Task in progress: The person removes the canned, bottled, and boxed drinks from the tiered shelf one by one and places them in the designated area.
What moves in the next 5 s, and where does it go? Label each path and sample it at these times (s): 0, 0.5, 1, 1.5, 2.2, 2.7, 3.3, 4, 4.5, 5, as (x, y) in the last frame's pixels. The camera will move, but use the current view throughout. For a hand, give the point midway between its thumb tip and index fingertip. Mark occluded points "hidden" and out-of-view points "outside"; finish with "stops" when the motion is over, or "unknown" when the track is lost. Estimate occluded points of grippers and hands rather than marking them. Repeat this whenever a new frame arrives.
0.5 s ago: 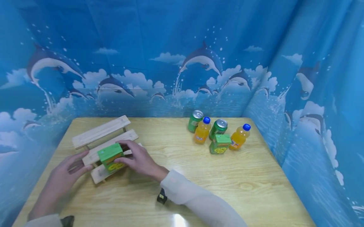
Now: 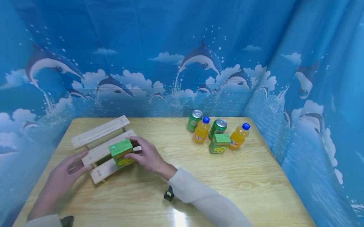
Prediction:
green drink carton: (122, 153) (134, 146) (144, 142) (152, 138) (165, 133) (171, 130) (174, 130) (176, 129) stops
right hand: (124, 148) (137, 141) (146, 136) (154, 133) (167, 127) (173, 125) (176, 124) (180, 123) stops

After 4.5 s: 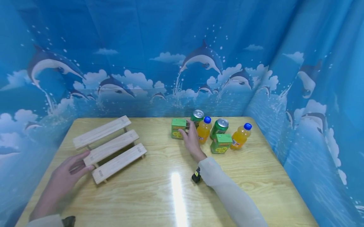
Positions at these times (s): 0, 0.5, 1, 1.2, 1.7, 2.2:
left hand: (91, 158) (91, 157) (92, 158) (92, 158) (90, 157) (85, 152)
right hand: (182, 124) (182, 124) (183, 124) (182, 122) (180, 116) (179, 110)

